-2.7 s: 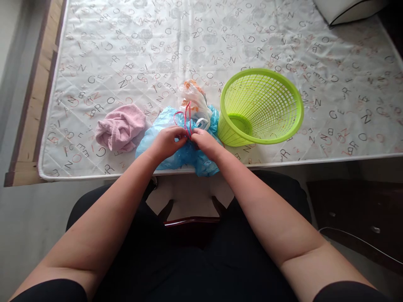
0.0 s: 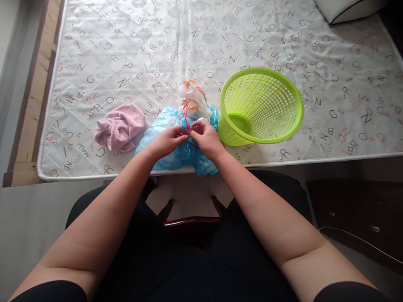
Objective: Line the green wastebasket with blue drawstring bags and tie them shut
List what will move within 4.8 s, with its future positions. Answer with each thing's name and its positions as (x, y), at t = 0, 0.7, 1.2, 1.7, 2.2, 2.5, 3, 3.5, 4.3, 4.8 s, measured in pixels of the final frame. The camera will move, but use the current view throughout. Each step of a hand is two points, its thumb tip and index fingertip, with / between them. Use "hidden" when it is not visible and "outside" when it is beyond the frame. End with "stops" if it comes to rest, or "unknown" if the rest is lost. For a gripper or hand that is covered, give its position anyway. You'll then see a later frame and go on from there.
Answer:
left hand: (191, 137)/(185, 139) (171, 124)/(168, 125) (148, 102)/(143, 105) (128, 102)/(122, 92) (123, 98)/(127, 103) (139, 97)/(136, 109) (163, 123)/(159, 117) (153, 107)/(144, 109) (139, 108)/(139, 113) (121, 95)/(125, 110)
right hand: (187, 131)/(191, 127) (179, 138)/(180, 136) (185, 149)/(185, 150) (190, 135)/(189, 138) (198, 120)/(199, 127) (191, 126)/(200, 132) (193, 120)/(204, 132) (193, 118)/(202, 134) (191, 123)/(198, 136) unknown

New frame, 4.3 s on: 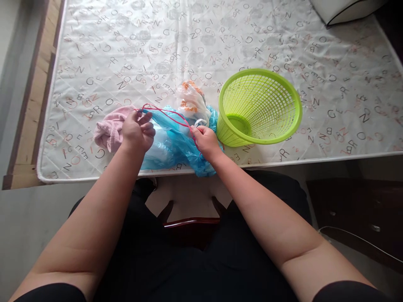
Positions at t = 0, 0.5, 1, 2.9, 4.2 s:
left hand: (138, 110)/(138, 115) (121, 97)/(125, 112) (142, 97)/(142, 112) (160, 121)/(158, 111) (175, 122)/(173, 119)

